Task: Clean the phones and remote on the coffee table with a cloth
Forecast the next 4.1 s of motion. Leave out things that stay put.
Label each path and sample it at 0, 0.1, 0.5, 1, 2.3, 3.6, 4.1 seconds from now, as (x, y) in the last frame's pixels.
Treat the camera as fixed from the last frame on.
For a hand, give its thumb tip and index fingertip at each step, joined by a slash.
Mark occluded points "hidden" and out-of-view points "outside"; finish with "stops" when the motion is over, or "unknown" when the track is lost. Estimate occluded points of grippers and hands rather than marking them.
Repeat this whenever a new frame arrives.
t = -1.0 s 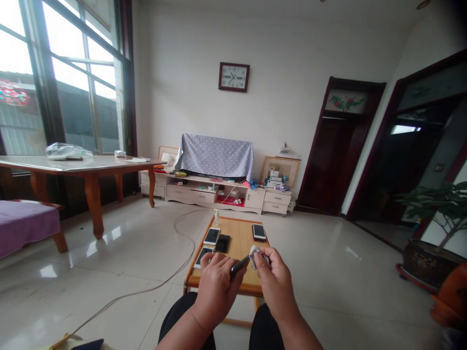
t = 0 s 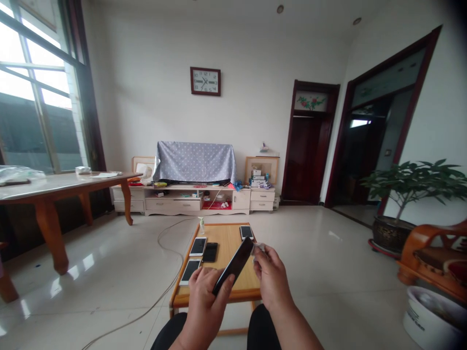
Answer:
black smartphone: (234, 266) (233, 266) (238, 271) (236, 269) (230, 274) (223, 269) (227, 272)
small white cloth: (258, 250) (264, 248) (252, 253) (240, 268) (243, 253) (228, 261) (242, 240)
left hand: (231, 278)/(230, 285) (230, 278)/(231, 277) (234, 280)/(237, 275) (232, 278)/(235, 274) (229, 279)/(225, 289) stops
right hand: (259, 248)/(258, 247) (260, 248)/(260, 247) (249, 250)/(252, 257) (243, 253)/(247, 262) (240, 250)/(245, 259) (234, 253)/(232, 255) (240, 246)/(240, 246)

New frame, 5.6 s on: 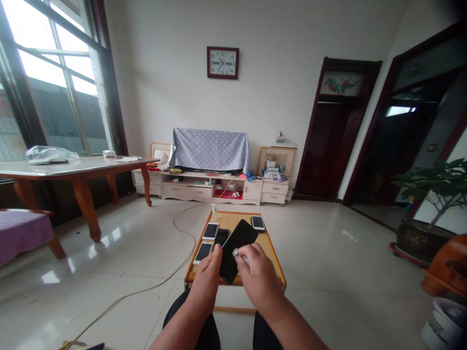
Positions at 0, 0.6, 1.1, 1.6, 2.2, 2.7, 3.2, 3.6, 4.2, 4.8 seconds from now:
black smartphone: (236, 250) (240, 252) (244, 247) (228, 253) (236, 257) (234, 258) (228, 256) (225, 257) (227, 259) (228, 262)
small white cloth: (239, 255) (267, 229) (265, 249) (231, 264) (245, 247) (238, 254) (241, 257) (246, 257) (244, 264) (251, 258)
left hand: (224, 246)/(232, 258) (224, 244)/(236, 249) (228, 240)/(232, 243) (227, 237)/(228, 244) (240, 255)/(240, 251) (233, 260)/(239, 253) (230, 265)/(239, 258) (231, 266)/(241, 259) (233, 268)/(244, 263) (234, 271)/(243, 266)
right hand: (243, 257)/(239, 259) (268, 230)/(268, 229) (264, 234)/(261, 233) (242, 276)/(233, 266) (248, 248)/(243, 239) (243, 260)/(236, 249) (250, 256)/(249, 252) (248, 253)/(248, 257) (245, 257)/(248, 264) (247, 257)/(253, 261)

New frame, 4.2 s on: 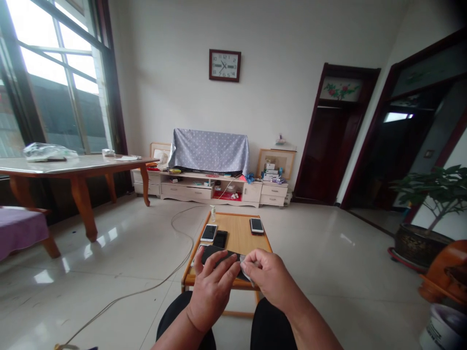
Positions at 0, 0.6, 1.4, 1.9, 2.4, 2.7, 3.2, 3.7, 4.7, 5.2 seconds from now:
black smartphone: (226, 261) (227, 263) (231, 268) (242, 274) (261, 284) (265, 289) (240, 271) (235, 263) (239, 257) (236, 259)
small white cloth: (244, 265) (251, 260) (254, 265) (253, 264) (242, 256) (238, 260) (260, 267) (256, 259) (252, 251) (249, 255)
left hand: (232, 269)/(244, 265) (234, 272)/(243, 268) (234, 277)/(245, 272) (247, 292)/(256, 282) (265, 301)/(275, 293) (269, 304)/(279, 297) (246, 288)/(256, 278) (241, 277)/(248, 269) (233, 266)/(239, 257) (234, 265)/(239, 256)
right hand: (245, 258)/(248, 266) (247, 258)/(252, 263) (251, 264)/(256, 269) (248, 266)/(252, 264) (240, 261)/(244, 255) (236, 268)/(240, 261) (256, 272)/(262, 268) (253, 266)/(260, 266) (252, 249)/(255, 259) (252, 249)/(254, 257)

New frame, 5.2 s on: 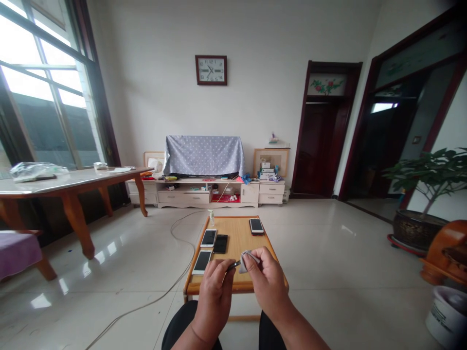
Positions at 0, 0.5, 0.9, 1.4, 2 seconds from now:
small white cloth: (246, 261) (245, 254) (234, 255) (243, 250) (236, 264)
left hand: (232, 273)/(236, 262) (237, 264)/(238, 258) (235, 261)/(236, 253) (233, 261)/(233, 255) (224, 259)/(228, 253)
right hand: (249, 254)/(251, 262) (245, 251)/(250, 256) (238, 252)/(242, 257) (241, 249)/(245, 256) (237, 258)/(243, 267)

